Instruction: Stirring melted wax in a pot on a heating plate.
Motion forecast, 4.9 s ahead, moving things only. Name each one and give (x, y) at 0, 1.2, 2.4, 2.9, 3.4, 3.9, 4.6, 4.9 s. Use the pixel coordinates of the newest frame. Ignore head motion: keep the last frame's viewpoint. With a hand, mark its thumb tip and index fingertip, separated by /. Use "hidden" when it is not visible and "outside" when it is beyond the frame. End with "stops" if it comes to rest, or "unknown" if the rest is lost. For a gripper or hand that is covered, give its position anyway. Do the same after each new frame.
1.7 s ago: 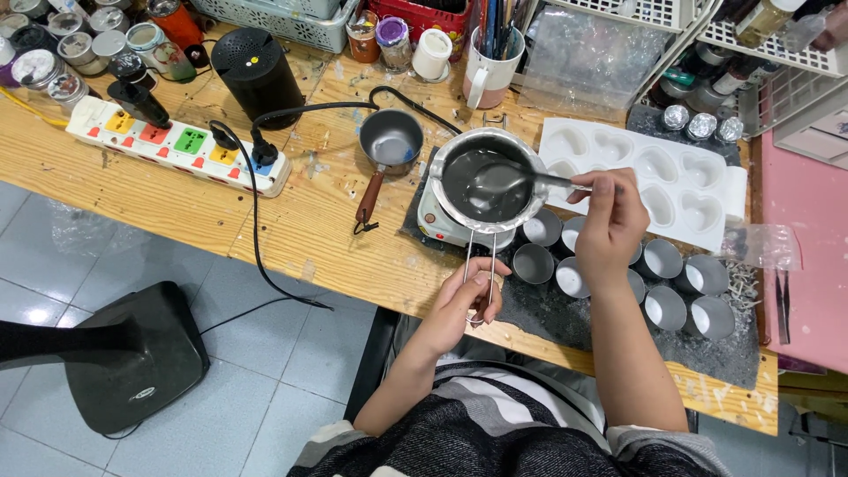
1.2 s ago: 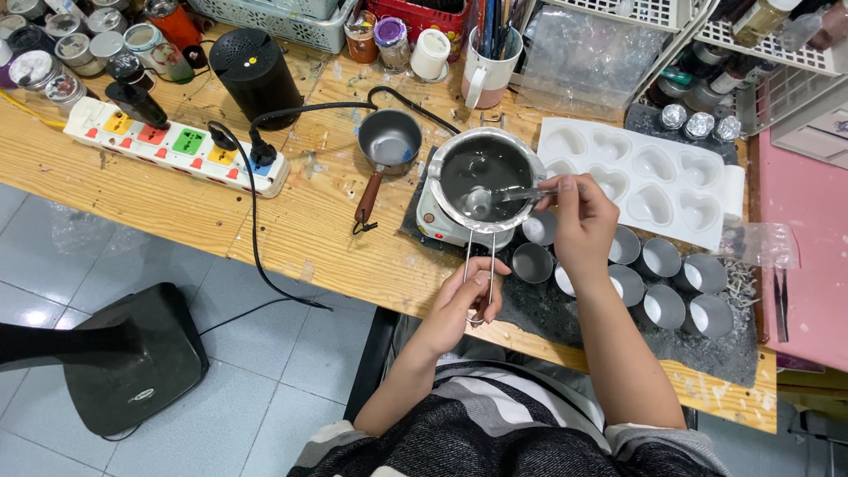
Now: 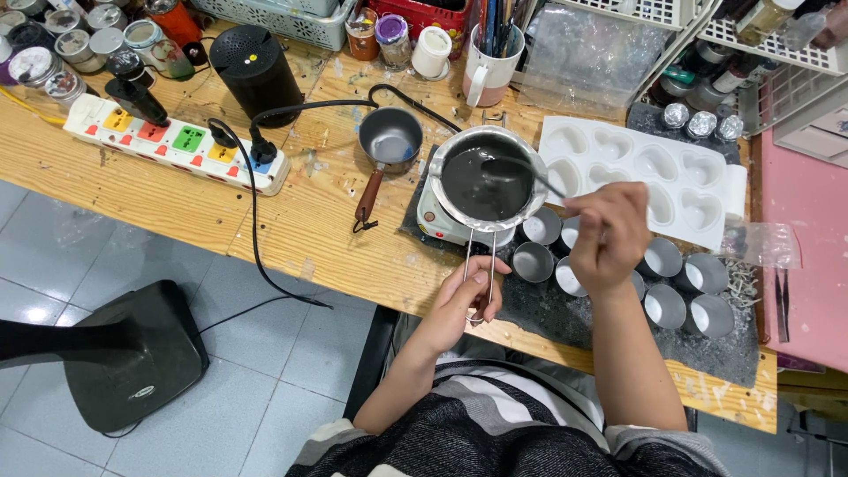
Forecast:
metal spoon: (530, 171) (519, 187) (523, 194) (541, 198) (525, 191) (523, 195) (527, 208) (546, 198)
left hand: (483, 272)/(506, 272) (482, 272)/(504, 273) (495, 243)/(524, 256) (475, 251)/(510, 258) (484, 247)/(519, 252) stops
right hand: (594, 198)/(582, 198) (536, 192)/(534, 191) (531, 215)/(533, 201) (546, 211)/(548, 202) (536, 218)/(535, 203) (534, 222)/(532, 204) (547, 220)/(543, 211) (559, 210)/(560, 201)

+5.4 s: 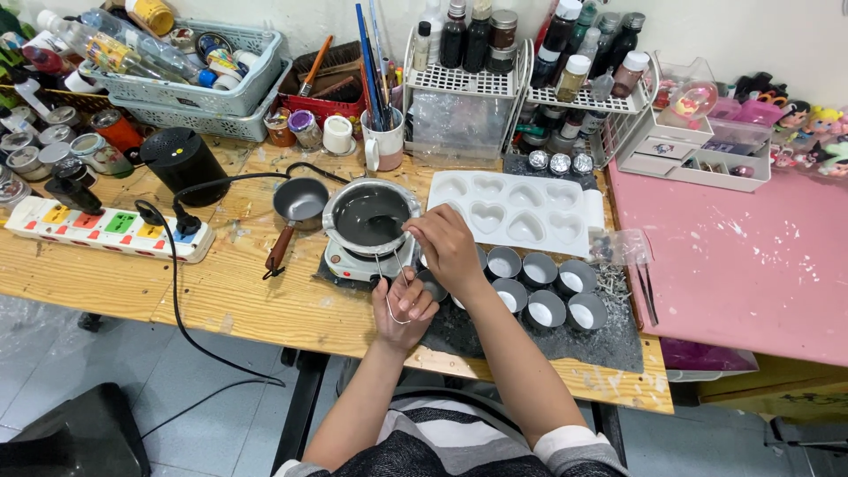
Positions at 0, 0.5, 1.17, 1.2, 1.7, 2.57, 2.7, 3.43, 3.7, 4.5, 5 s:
left hand: (381, 278)/(408, 277) (380, 278)/(407, 277) (379, 278)/(405, 278) (379, 279)/(405, 278) (379, 279)/(406, 279) (381, 278)/(406, 279) (381, 278)/(407, 279) (389, 285)/(399, 284) (378, 297)/(374, 296) (346, 261)/(332, 261) (342, 265)/(327, 265)
right hand: (409, 230)/(407, 226) (411, 229)/(407, 229) (412, 227)/(410, 226) (413, 227)/(411, 225) (409, 229)/(406, 226) (416, 224)/(415, 222) (408, 230)/(406, 224) (409, 222)/(409, 217) (400, 238)/(397, 233) (426, 223)/(422, 220) (412, 220)/(412, 220)

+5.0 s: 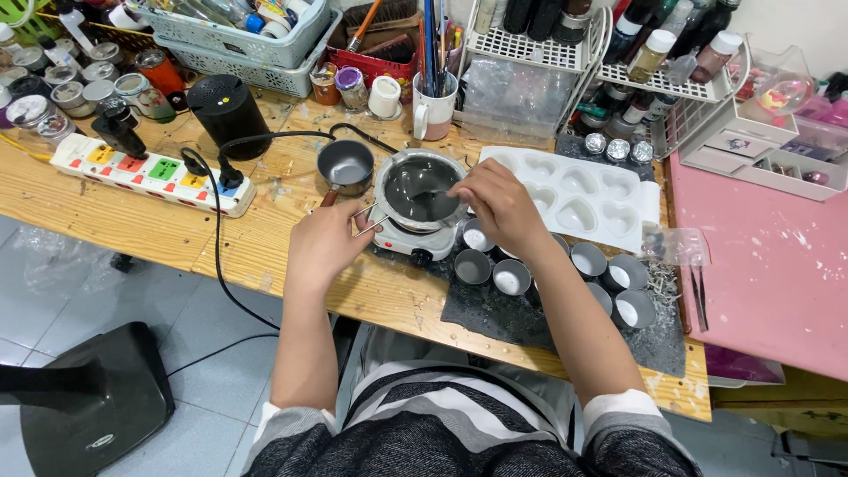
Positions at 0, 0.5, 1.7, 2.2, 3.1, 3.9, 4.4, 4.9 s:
metal spoon: (440, 193) (448, 189) (460, 171) (468, 188) (458, 166) (455, 189) (455, 174) (463, 195)
left hand: (373, 233)/(357, 231) (380, 232)/(363, 226) (381, 248)/(365, 235) stops
right hand: (457, 192)/(456, 192) (458, 186)/(458, 186) (507, 151)/(497, 159) (494, 161)/(485, 178) (502, 158)/(490, 161) (502, 155)/(484, 170) (490, 163)/(484, 167) (498, 163)/(483, 180)

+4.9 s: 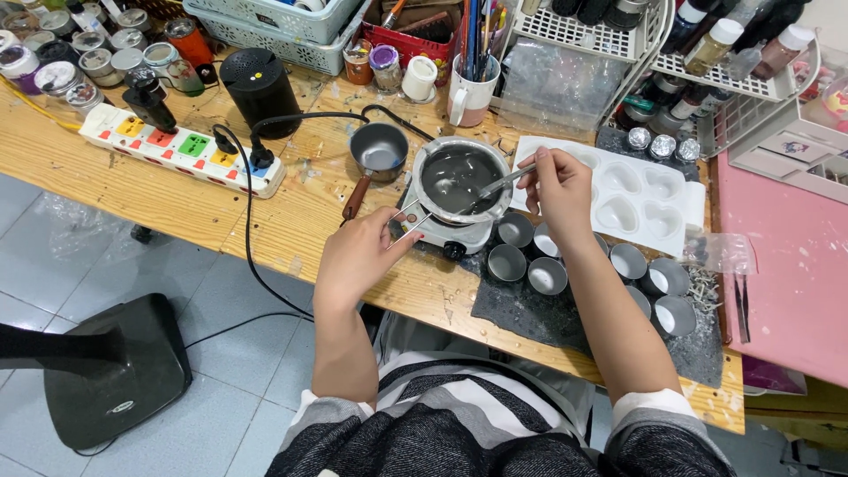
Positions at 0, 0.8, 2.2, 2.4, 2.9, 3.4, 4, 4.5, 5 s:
metal spoon: (501, 183) (506, 173) (486, 177) (491, 172) (500, 156) (492, 181) (502, 163) (502, 182) (498, 162)
left hand: (418, 238)/(401, 226) (418, 237)/(401, 225) (423, 248)/(403, 240) (423, 247)/(403, 240) (423, 247)/(401, 240) (424, 248)/(403, 240) (422, 248)/(402, 240) (425, 251)/(405, 242) (435, 269)/(416, 249)
right hand: (541, 150)/(523, 168) (530, 155)/(519, 162) (542, 148)/(521, 161) (552, 143)/(530, 155) (542, 155)/(533, 160) (534, 154)/(515, 169) (568, 141)/(547, 151) (537, 153)/(521, 171) (569, 141)/(548, 151)

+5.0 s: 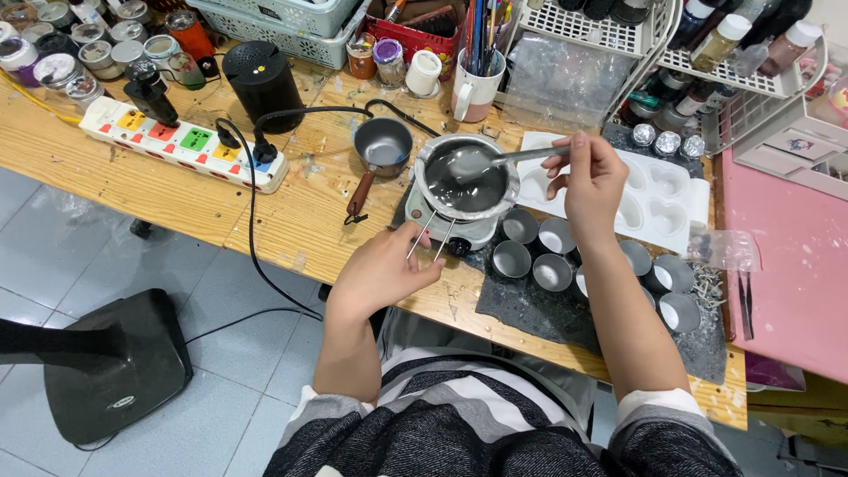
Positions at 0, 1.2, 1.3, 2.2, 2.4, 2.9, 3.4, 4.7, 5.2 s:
metal spoon: (505, 159) (491, 168) (494, 167) (484, 173) (475, 182) (487, 175) (503, 190) (495, 178) (500, 183)
left hand: (440, 267)/(421, 247) (460, 265)/(467, 253) (457, 267)/(466, 252) (468, 266)/(490, 258) (471, 265)/(492, 257) (448, 243)/(465, 262) stops
right hand: (578, 138)/(555, 148) (548, 141)/(527, 154) (553, 140)/(532, 152) (504, 192)/(501, 180) (501, 188)/(493, 182) (500, 192)/(496, 183) (530, 171)/(518, 178) (556, 159)/(534, 170) (530, 173)/(518, 177)

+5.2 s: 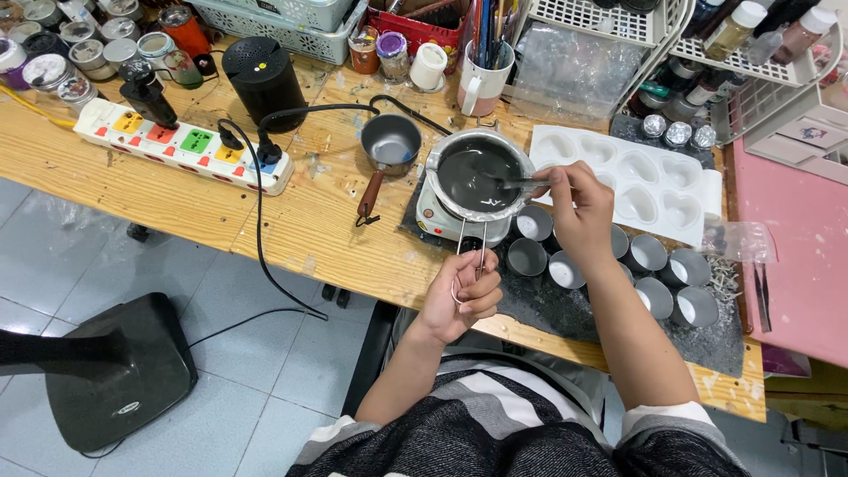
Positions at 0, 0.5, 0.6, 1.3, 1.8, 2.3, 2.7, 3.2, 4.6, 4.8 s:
metal spoon: (519, 183) (507, 183) (512, 179) (515, 187) (529, 177) (528, 175) (519, 184) (513, 196) (538, 141) (552, 140)
left hand: (469, 251)/(484, 271) (471, 250)/(484, 272) (470, 251)/(483, 271) (469, 250)/(483, 270) (470, 251)/(483, 273) (470, 252)/(482, 272) (470, 251)/(481, 272) (471, 250)/(481, 270) (452, 231)/(459, 253) (452, 229)/(459, 252)
right hand: (551, 173)/(538, 176) (566, 163)/(543, 171) (570, 163)/(546, 171) (559, 165)/(538, 175) (594, 159)/(568, 168) (552, 176)/(543, 175) (569, 164)/(546, 174) (552, 191)/(544, 195) (585, 143)/(576, 145) (602, 141)/(592, 143)

